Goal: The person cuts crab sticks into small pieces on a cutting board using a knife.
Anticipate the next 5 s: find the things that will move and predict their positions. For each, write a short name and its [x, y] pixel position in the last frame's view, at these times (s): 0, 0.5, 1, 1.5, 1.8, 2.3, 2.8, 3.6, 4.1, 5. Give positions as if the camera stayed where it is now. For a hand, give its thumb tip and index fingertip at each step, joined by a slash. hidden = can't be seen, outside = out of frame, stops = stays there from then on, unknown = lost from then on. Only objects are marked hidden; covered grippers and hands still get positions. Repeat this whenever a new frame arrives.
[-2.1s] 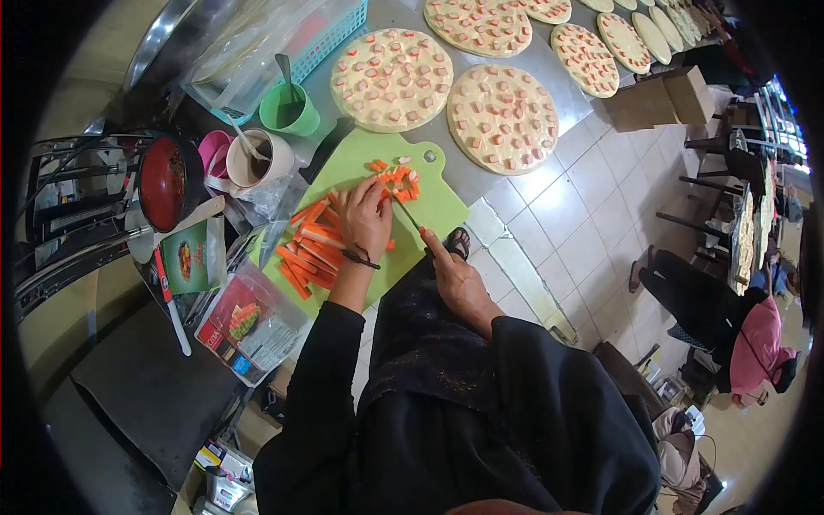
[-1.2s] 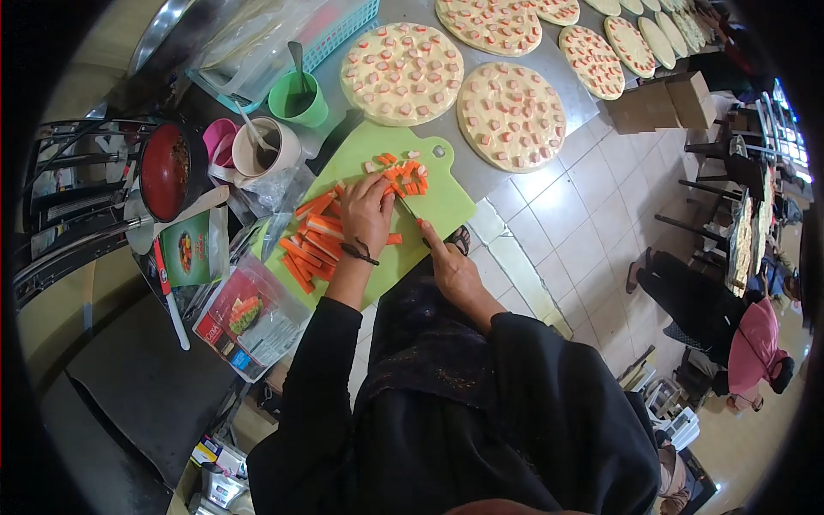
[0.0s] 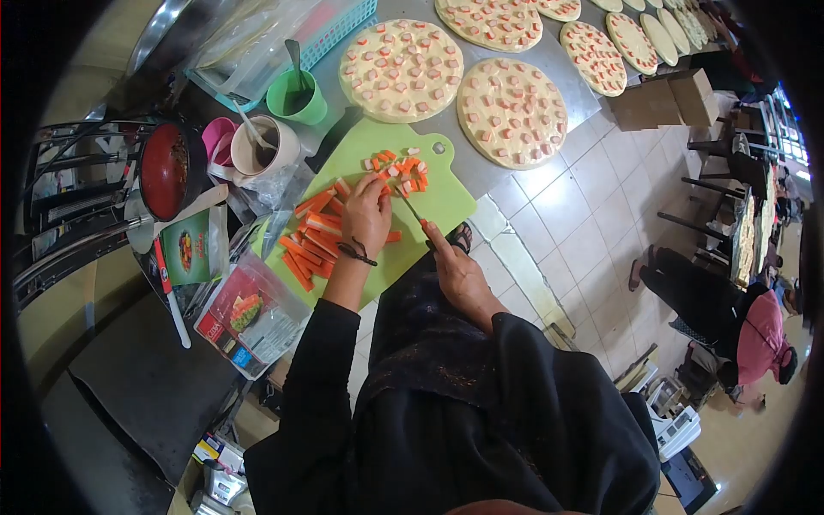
small knife with red and black handle: [420, 219] [404, 208] [416, 227] [407, 214] [402, 211] [399, 212] [408, 225] [419, 226] [427, 239] [410, 222]
left hand: [385, 194]/[381, 181] [381, 194]/[377, 182] [383, 196]/[377, 182] [384, 199]/[374, 175] [381, 198]/[369, 172] [380, 196]/[364, 168] [379, 197]/[366, 174] [381, 215]/[378, 207] [387, 242]/[386, 228] [357, 207]/[336, 198]
right hand: [439, 260]/[431, 225] [424, 247]/[412, 208] [435, 263]/[427, 229] [427, 253]/[418, 217] [423, 250]/[413, 214] [420, 249]/[409, 214] [426, 258]/[416, 225] [441, 258]/[430, 224] [451, 270]/[441, 236] [437, 248]/[424, 216]

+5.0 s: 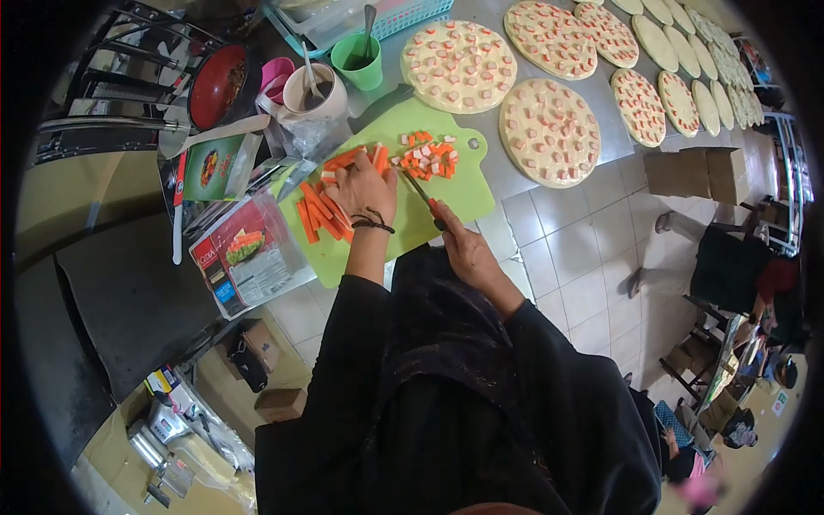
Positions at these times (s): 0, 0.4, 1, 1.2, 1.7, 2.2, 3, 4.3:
bunch of orange and white crab sticks: [369, 166] [370, 175] [403, 197] [395, 192] [396, 191] [395, 192] [394, 193] [387, 197]
left hand: [383, 176]/[366, 161] [375, 190]/[361, 160] [408, 214]/[389, 180] [402, 208]/[388, 173] [403, 208]/[381, 176] [405, 204]/[398, 181] [403, 202]/[401, 185] [397, 204]/[393, 188]

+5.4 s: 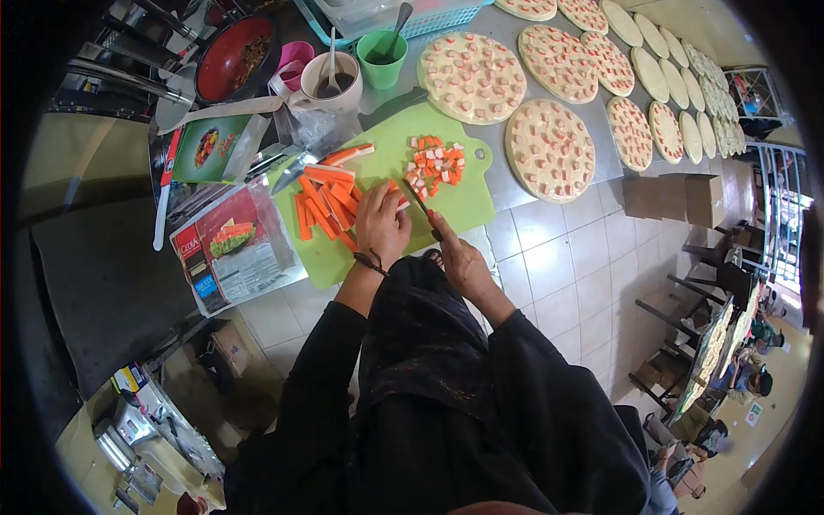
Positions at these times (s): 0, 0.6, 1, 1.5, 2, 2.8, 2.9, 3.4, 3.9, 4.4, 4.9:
left hand: [401, 208]/[398, 193] [398, 209]/[396, 195] [398, 208]/[396, 195] [405, 208]/[401, 192] [399, 214]/[376, 181] [407, 203]/[397, 183] stops
right hand: [443, 248]/[438, 214] [427, 247]/[418, 212] [442, 243]/[438, 210] [440, 245]/[434, 211] [439, 244]/[433, 210] [443, 247]/[437, 212] [442, 249]/[435, 213] [438, 248]/[430, 212] [448, 247]/[441, 213] [436, 251]/[426, 216] [435, 250]/[427, 216]

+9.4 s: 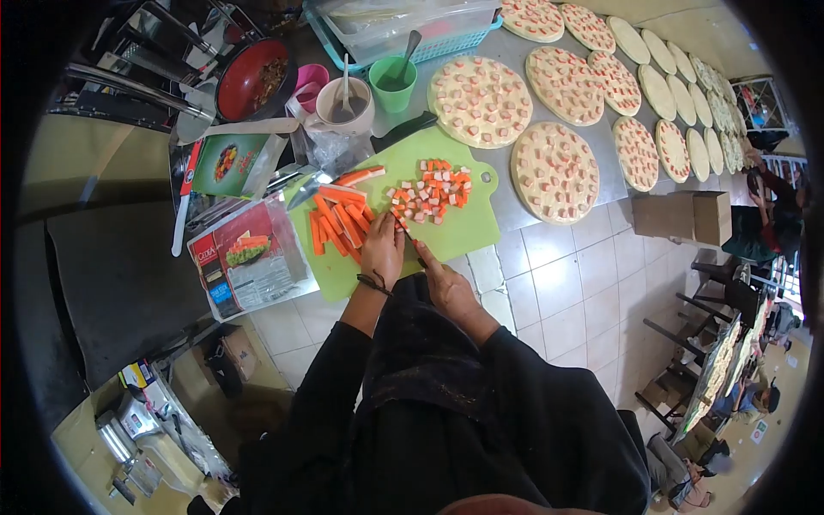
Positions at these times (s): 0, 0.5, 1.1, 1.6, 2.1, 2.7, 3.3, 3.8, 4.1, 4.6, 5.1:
small knife with red and black handle: [413, 241] [421, 247] [408, 249] [412, 237] [415, 232] [422, 219] [424, 236] [424, 238] stops
bunch of orange and white crab sticks: [342, 193] [342, 193] [342, 193] [342, 193] [343, 191] [402, 232] stops
left hand: [399, 229]/[390, 212] [390, 233]/[385, 215] [368, 223]/[347, 217] [361, 217]/[346, 209] [355, 207]/[355, 186] [412, 243]/[406, 220] [408, 245]/[395, 219] [405, 240]/[400, 228] [406, 240]/[398, 231] [405, 239]/[404, 227] [404, 238]/[403, 226]
right hand: [432, 275]/[423, 243] [438, 281]/[433, 249] [429, 276]/[423, 245] [428, 270]/[422, 238] [432, 263]/[425, 231] [438, 250]/[434, 217] [441, 267]/[437, 234] [441, 272]/[434, 239] [442, 274]/[435, 241] [446, 287]/[436, 251] [445, 281]/[435, 247]

